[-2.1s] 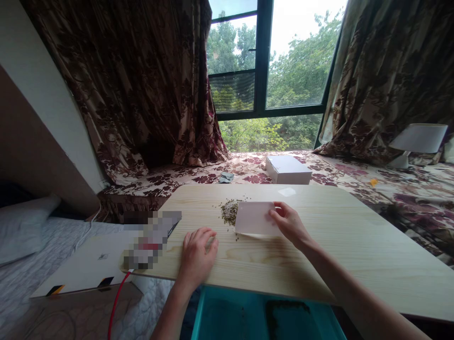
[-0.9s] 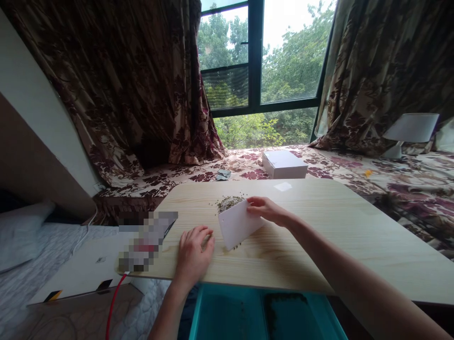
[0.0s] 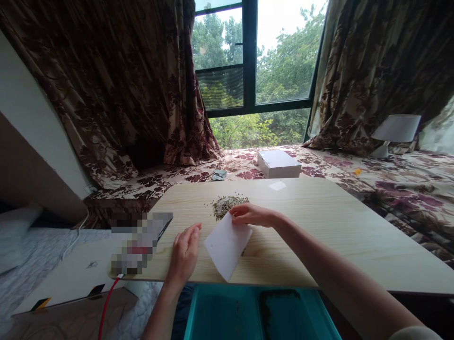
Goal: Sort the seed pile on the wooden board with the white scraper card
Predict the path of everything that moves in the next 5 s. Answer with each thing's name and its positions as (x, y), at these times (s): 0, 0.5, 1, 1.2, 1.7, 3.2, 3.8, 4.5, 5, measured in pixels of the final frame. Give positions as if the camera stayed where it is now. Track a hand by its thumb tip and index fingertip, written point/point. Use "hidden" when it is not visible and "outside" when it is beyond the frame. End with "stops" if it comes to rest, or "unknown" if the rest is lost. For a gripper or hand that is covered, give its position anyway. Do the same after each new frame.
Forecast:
white translucent scraper card: (228, 245) (256, 270) (292, 261) (283, 236) (273, 210) (268, 202) (268, 207) stops
left hand: (197, 229)/(203, 225) (199, 230)/(204, 226) (201, 231)/(206, 228) (205, 233)/(208, 230) (159, 240)/(152, 228) (204, 236)/(204, 227) stops
right hand: (232, 223)/(228, 219) (257, 237)/(252, 233) (303, 241)/(298, 237) (296, 224)/(292, 219) (286, 206)/(287, 201) (279, 196)/(281, 192) (280, 198)/(280, 193) stops

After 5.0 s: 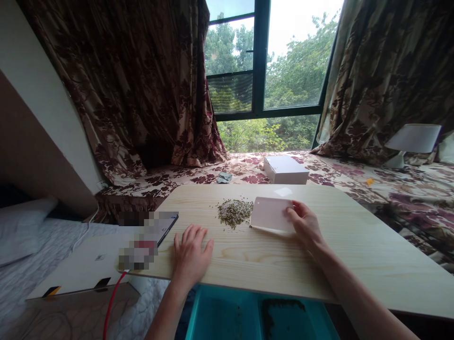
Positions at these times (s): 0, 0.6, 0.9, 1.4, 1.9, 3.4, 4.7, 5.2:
white translucent scraper card: (272, 215) (271, 214) (267, 214) (264, 214) (266, 223) (275, 238) (270, 216) (272, 218)
right hand: (286, 207)/(286, 202) (285, 206)/(286, 201) (280, 205)/(281, 202) (275, 206)/(274, 202) (272, 212)/(271, 209) (284, 219)/(281, 218) (281, 209)/(281, 205) (284, 211)/(282, 207)

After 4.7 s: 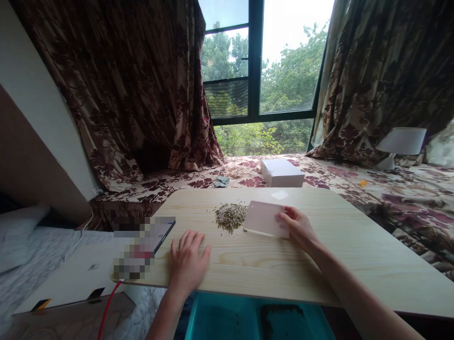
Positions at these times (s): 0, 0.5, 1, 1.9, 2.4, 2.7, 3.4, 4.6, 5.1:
white translucent scraper card: (267, 219) (269, 222) (266, 221) (260, 223) (263, 222) (268, 224) (241, 230) (281, 270) (264, 214)
right hand: (278, 212)/(277, 208) (280, 215)/(278, 210) (278, 213)/(277, 208) (271, 213)/(269, 209) (274, 213)/(272, 210) (278, 214)/(277, 211) (249, 217)/(248, 214) (295, 250)/(291, 247) (276, 208)/(276, 204)

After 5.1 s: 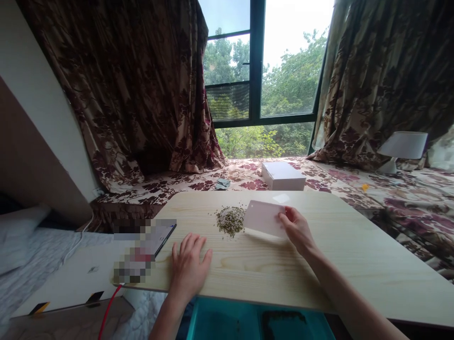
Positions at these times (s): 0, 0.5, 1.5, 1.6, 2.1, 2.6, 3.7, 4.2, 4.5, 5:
white translucent scraper card: (266, 218) (265, 223) (266, 222) (266, 223) (265, 222) (263, 225) (259, 223) (259, 223) (258, 223) (260, 227)
right hand: (278, 212)/(278, 208) (278, 215)/(278, 211) (279, 216)/(277, 213) (278, 217)/(276, 213) (277, 217)/(276, 212) (275, 217)/(274, 213) (272, 216)/(271, 211) stops

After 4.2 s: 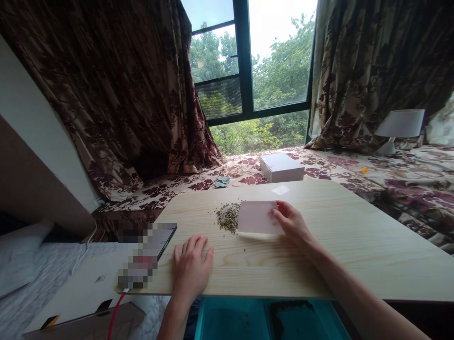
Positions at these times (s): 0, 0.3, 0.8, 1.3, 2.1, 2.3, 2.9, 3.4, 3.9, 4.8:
white translucent scraper card: (259, 216) (258, 217) (261, 221) (260, 218) (259, 218) (258, 217) (257, 219) (252, 222) (253, 247) (271, 215)
right hand: (271, 208)/(271, 204) (269, 209)/(268, 204) (271, 210)/(269, 206) (272, 209)/(271, 205) (271, 209)/(269, 205) (269, 209)/(268, 204) (269, 210)/(268, 205) (262, 211)/(261, 208) (257, 226)/(255, 224) (282, 207)/(283, 204)

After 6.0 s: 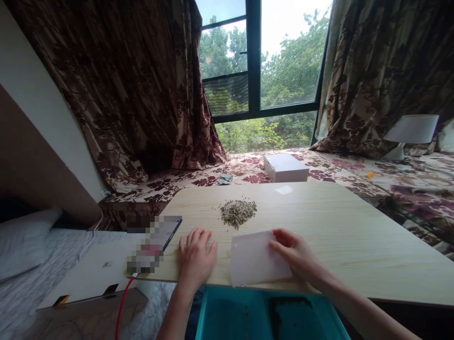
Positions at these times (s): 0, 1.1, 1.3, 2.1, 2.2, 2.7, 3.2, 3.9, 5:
white translucent scraper card: (259, 258) (259, 234) (250, 265) (277, 208) (277, 209) (274, 210) (280, 213) (278, 213) (272, 213)
right hand: (268, 242)/(265, 240) (269, 224)/(268, 221) (259, 247)/(260, 246) (289, 203)/(291, 200) (288, 204)/(290, 200) (285, 205)/(287, 201) (293, 205)/(292, 201) (291, 205)/(290, 201) (283, 205)/(282, 200)

